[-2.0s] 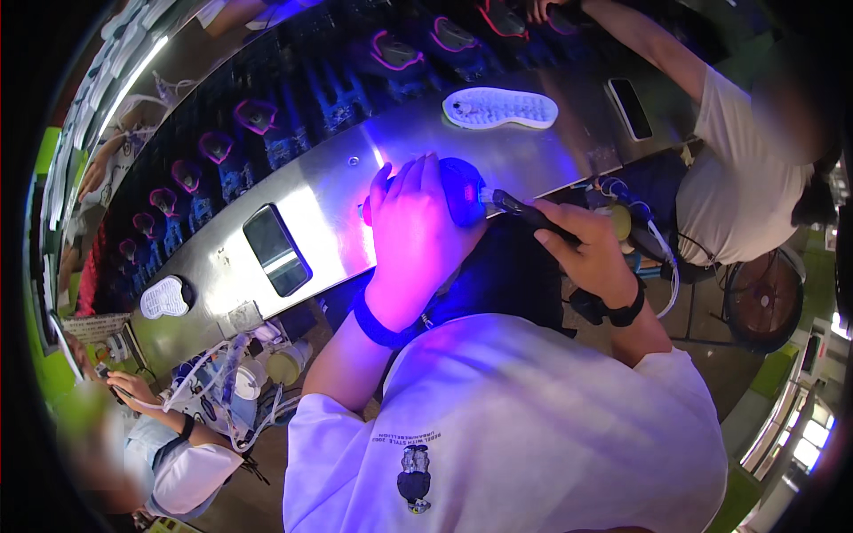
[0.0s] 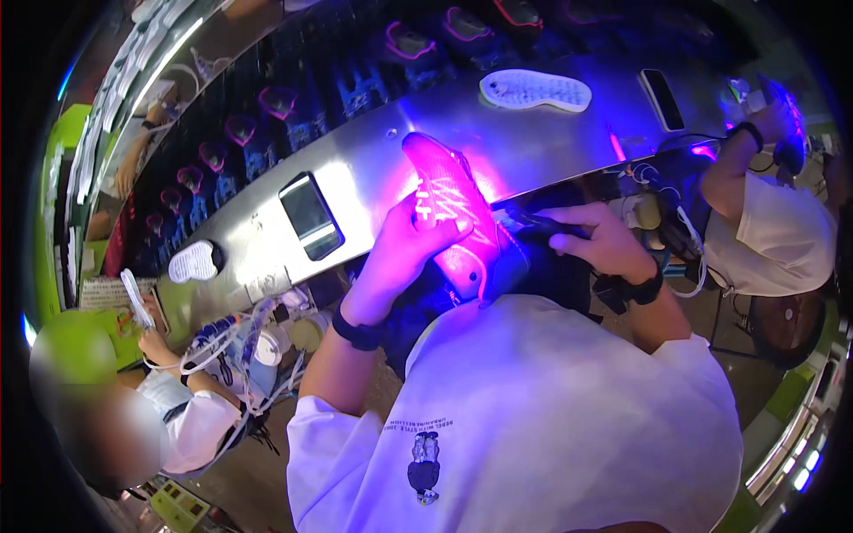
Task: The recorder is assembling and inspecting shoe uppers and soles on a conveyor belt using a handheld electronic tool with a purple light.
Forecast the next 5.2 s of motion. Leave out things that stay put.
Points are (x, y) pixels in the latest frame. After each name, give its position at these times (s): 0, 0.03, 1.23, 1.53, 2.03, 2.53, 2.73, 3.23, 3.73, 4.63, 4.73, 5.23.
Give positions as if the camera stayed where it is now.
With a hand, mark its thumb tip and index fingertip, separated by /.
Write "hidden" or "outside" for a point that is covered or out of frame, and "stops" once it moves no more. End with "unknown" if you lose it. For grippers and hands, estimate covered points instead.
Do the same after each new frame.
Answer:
black handheld brush tool with hose: (540, 224) (541, 224) (530, 176) (526, 191) (510, 178) (591, 152) (580, 153) (559, 146) (570, 145) (498, 168) (501, 167) (511, 189)
black shoe upper with pink trim: (457, 216) (453, 213) (445, 204) (433, 214) (382, 142) (315, 85) (306, 87) stops
black shoe upper with pink trim: (467, 24) (467, 24) (467, 24) (467, 24) (467, 24) (467, 24) (467, 24) (467, 24) (467, 8) (457, 206) stops
left hand: (464, 225)/(458, 193) (461, 222)/(455, 190) (417, 200)/(474, 205) (416, 208)/(481, 209) (392, 128)/(405, 118) (323, 70)/(314, 68) (366, 34)/(354, 28) (358, 38)/(346, 40) (423, 24)/(407, 25) (494, 248)/(467, 204) (493, 249)/(469, 206) (481, 252)/(480, 217)
right hand: (551, 244)/(536, 215) (554, 247)/(538, 219) (548, 192)/(529, 161) (529, 210)/(516, 178) (520, 200)/(509, 170) (590, 182)/(588, 162) (583, 179)/(580, 161) (564, 170)/(564, 150) (573, 171)/(576, 149) (513, 182)/(502, 160) (513, 180)/(504, 160) (524, 202)/(510, 181)

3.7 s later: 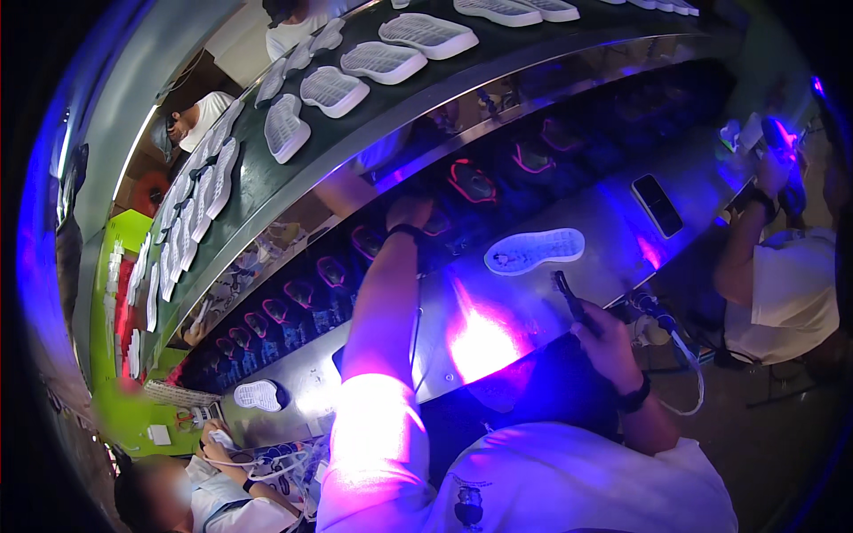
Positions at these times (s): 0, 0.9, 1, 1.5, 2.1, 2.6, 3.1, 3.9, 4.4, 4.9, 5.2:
black handheld brush tool with hose: (570, 300) (502, 341) (505, 338) (514, 359) (541, 375) (565, 373) (572, 335) (541, 309) (549, 318) (563, 341) (550, 337)
black shoe upper with pink trim: (429, 216) (461, 386) (463, 386) (469, 382) (468, 375) (490, 366) (501, 335) (481, 343) (502, 356) (518, 356) (502, 355)
left hand: (426, 189)/(415, 188) (501, 415)/(468, 386) (501, 415)/(470, 387) (491, 418)/(485, 391) (507, 401)/(483, 368) (526, 374)/(493, 339) (525, 339)/(491, 308) (494, 371)/(468, 319) (516, 388)/(503, 337) (520, 361)/(520, 343) (502, 359)/(506, 342)
right hand: (575, 328)/(577, 302) (516, 351)/(505, 332) (517, 349)/(508, 330) (526, 370)/(514, 351) (549, 389)/(538, 368) (571, 392)/(561, 372) (581, 351)/(575, 326) (549, 325)/(538, 302) (564, 335)/(547, 309) (570, 356)/(559, 335) (562, 350)/(550, 329)

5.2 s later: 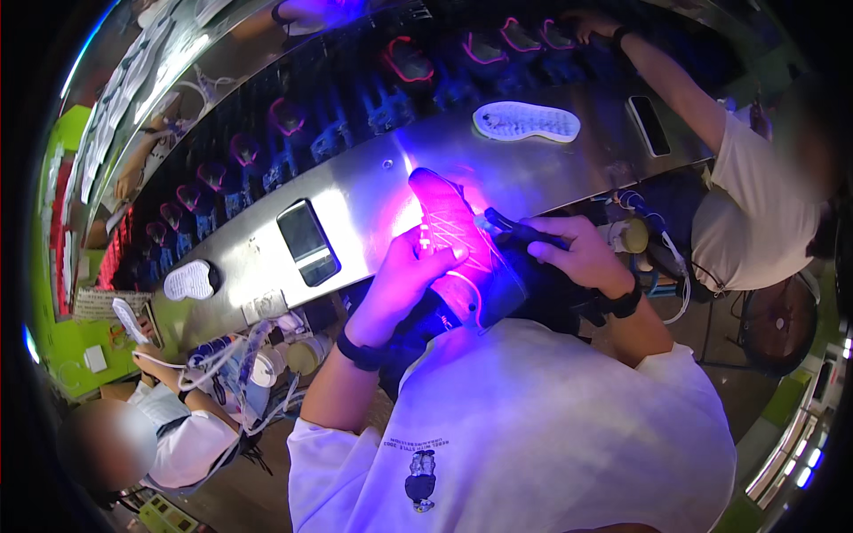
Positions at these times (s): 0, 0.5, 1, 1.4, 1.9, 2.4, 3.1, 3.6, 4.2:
black handheld brush tool with hose: (517, 231) (537, 255) (537, 203) (525, 210) (499, 185) (534, 196) (568, 158) (541, 150) (541, 155)
black shoe upper with pink trim: (460, 244) (440, 241) (462, 233) (452, 232) (446, 236) (403, 175) (334, 90) hidden hidden
left hand: (459, 249)/(463, 229) (433, 231)/(434, 218) (424, 213)/(457, 216) (429, 225)/(484, 227) (423, 220)/(451, 196) (402, 176)/(381, 146) (351, 54)/(338, 48) (366, 61)/(352, 64) (378, 61)/(360, 55)
right hand: (531, 250)/(518, 221) (549, 276)/(538, 247) (561, 221)/(544, 191) (538, 226)/(522, 196) (505, 203)/(498, 173) (541, 222)/(538, 190) (570, 184)/(569, 162) (543, 176)/(543, 153) (543, 179)/(545, 156)

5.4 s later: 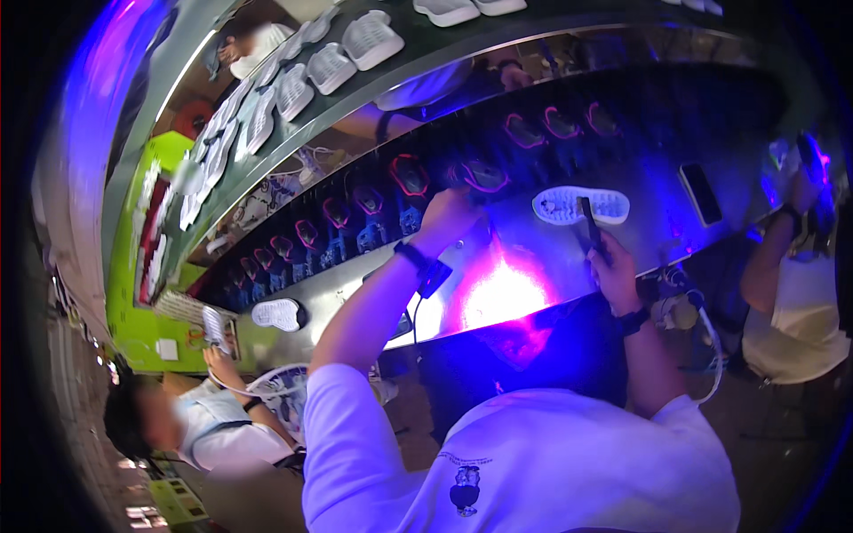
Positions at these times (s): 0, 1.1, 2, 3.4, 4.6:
black handheld brush tool with hose: (592, 229) (599, 228) (603, 226) (608, 235) (610, 224)
black shoe upper with pink trim: (480, 176) (481, 251) (424, 306) (450, 165) (450, 165)
black shoe upper with red trim: (409, 175) (409, 175) (409, 175) (403, 188) (500, 302)
left hand: (481, 207)/(468, 193) (465, 251)/(465, 223) (442, 322)/(430, 307) (411, 158)/(401, 154) (483, 311)/(481, 297)
right hand: (589, 253)/(590, 230) (598, 253)/(597, 231) (604, 249)/(603, 229) (607, 257)/(607, 237) (609, 246)/(610, 227)

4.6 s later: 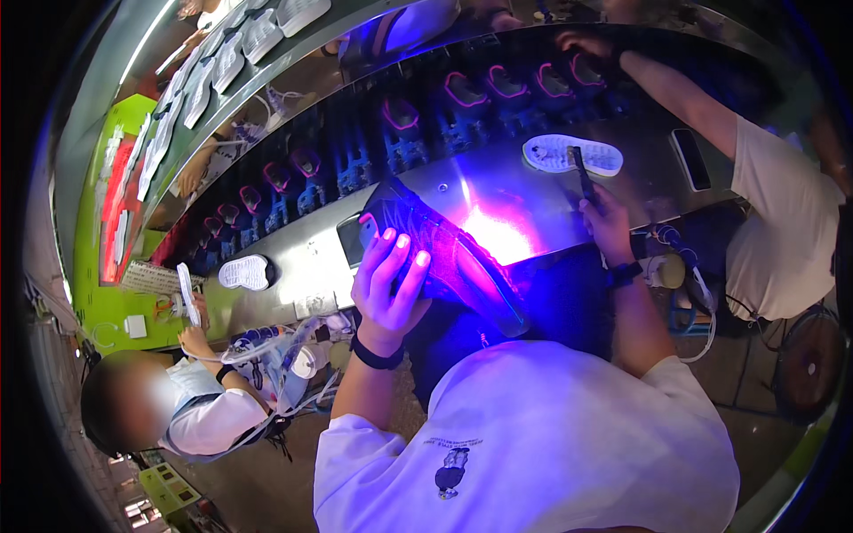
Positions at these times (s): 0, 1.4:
black shoe upper with red trim: (446, 256) (338, 137)
left hand: (432, 268)/(427, 251) (378, 88)/(363, 80)

